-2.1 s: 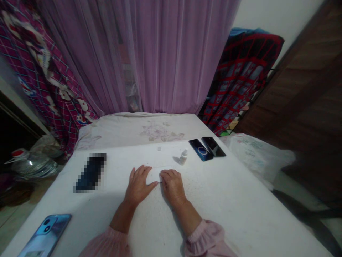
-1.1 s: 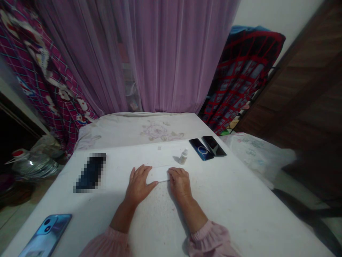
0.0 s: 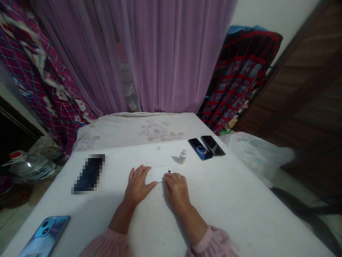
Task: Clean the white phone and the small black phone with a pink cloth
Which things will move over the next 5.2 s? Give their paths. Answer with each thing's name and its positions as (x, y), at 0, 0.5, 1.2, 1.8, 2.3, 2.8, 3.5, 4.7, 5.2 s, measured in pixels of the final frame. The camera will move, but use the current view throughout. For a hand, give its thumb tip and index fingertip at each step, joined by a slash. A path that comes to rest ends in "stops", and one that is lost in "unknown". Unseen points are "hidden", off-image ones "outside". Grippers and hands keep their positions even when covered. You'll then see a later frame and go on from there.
pink cloth: hidden hidden hidden (173, 177) (174, 178) (170, 176) (167, 168) (168, 165) (167, 171)
right hand: (166, 181)/(162, 179) (169, 179)/(165, 177) (172, 179)/(168, 178) (174, 179)/(169, 176) (174, 177)/(171, 177) (171, 177)/(166, 177) (166, 166)/(162, 166) (168, 167)/(165, 164) (174, 171)/(171, 166)

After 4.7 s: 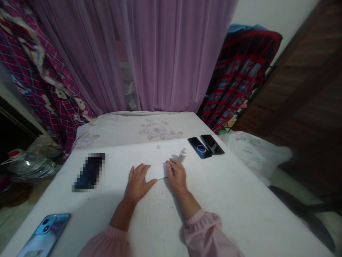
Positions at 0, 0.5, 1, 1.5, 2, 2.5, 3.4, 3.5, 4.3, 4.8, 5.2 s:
pink cloth: (168, 163) (167, 169) (164, 174) (162, 173) (163, 171) (162, 168) (163, 166) (163, 167) (165, 167) (158, 164) (159, 173)
right hand: (168, 165)/(165, 162) (174, 169)/(171, 164) (172, 170)/(169, 169) (162, 173)/(163, 166) (167, 174)/(160, 172) (163, 175)/(158, 169) (166, 173)/(159, 167) (166, 174)/(159, 169) (168, 173)/(162, 166) (161, 172)/(155, 166) (162, 180)/(154, 175)

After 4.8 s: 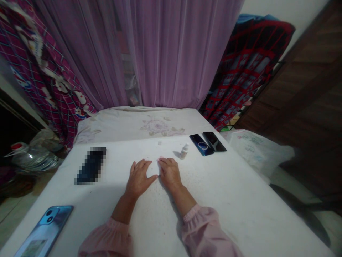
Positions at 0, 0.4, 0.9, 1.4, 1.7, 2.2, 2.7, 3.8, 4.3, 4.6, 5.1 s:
white phone: (154, 168) (156, 166) (155, 169) (171, 168) (170, 166) (150, 170) (153, 170) (151, 172) (151, 171) (155, 165) (159, 164)
pink cloth: (160, 160) (160, 169) (161, 163) (148, 165) (148, 165) (150, 166) (155, 163) (151, 164) (153, 164) (152, 171) (150, 173)
left hand: (154, 174)/(152, 162) (154, 174)/(152, 162) (148, 176)/(146, 164) (145, 176)/(145, 163) (145, 176)/(145, 161) (147, 176)/(146, 160) (148, 176)/(146, 161) (150, 177)/(149, 163) (150, 177)/(148, 163) (150, 177)/(148, 164) (147, 179)/(148, 164)
right hand: (163, 168)/(156, 162) (163, 176)/(155, 170) (164, 170)/(158, 165) (150, 168)/(145, 166) (146, 167)/(142, 167) (151, 165)/(147, 164) (158, 167)/(151, 164) (153, 172)/(147, 168) (156, 172)/(149, 168) (155, 177)/(148, 176) (152, 180)/(145, 178)

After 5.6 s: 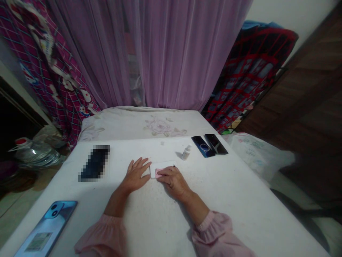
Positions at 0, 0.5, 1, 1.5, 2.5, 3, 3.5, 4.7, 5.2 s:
white phone: (161, 166) (162, 167) (165, 165) (163, 168) (156, 174) (157, 176) (159, 177) stops
pink cloth: (158, 173) (162, 173) (153, 174) (171, 164) (163, 168) (162, 170) (163, 171) (164, 173) (164, 170)
left hand: (147, 175)/(151, 164) (146, 174)/(151, 164) (147, 174)/(152, 163) (158, 177)/(155, 162) (154, 181)/(157, 166) (157, 182)/(157, 167) (159, 186)/(157, 171) stops
right hand: (160, 180)/(155, 181) (164, 179)/(159, 181) (153, 181)/(149, 183) (175, 171)/(168, 166) (166, 176)/(159, 173) (168, 176)/(159, 172) (169, 179)/(160, 174) (170, 180)/(161, 174) (168, 172)/(161, 170)

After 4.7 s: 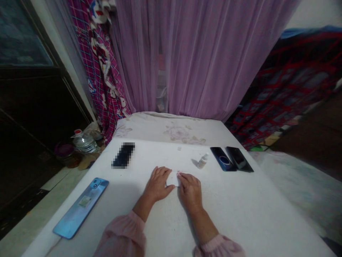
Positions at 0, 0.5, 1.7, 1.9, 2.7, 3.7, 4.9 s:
pink cloth: (178, 175) (178, 172) (171, 171) (181, 172) (187, 173) (183, 179) (185, 175)
left hand: (172, 186)/(173, 172) (172, 186)/(173, 173) (170, 185)/(169, 171) (170, 186)/(169, 172) (170, 186)/(169, 172) (164, 175)/(165, 174) (169, 190)/(170, 175)
right hand: (184, 183)/(176, 176) (183, 176)/(176, 172) (175, 176)/(169, 172) (185, 177)/(179, 173) (190, 178)/(184, 174) (187, 180)/(181, 177) (189, 176)/(182, 173)

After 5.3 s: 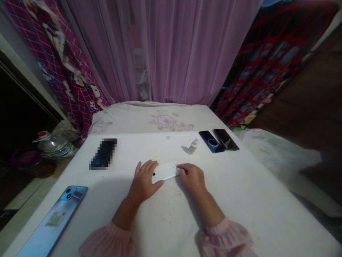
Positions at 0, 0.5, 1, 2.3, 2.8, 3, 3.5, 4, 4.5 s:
pink cloth: (178, 168) (174, 163) hidden (176, 171) (174, 162) (164, 163) (173, 162) (170, 162) (167, 164)
right hand: (183, 169)/(176, 168) (178, 162)/(172, 161) (167, 167)/(161, 166) (181, 173)/(176, 171) (177, 163)/(171, 161) (169, 167)/(162, 165) (178, 165)/(172, 163) (175, 167)/(168, 164) (170, 169)/(164, 165)

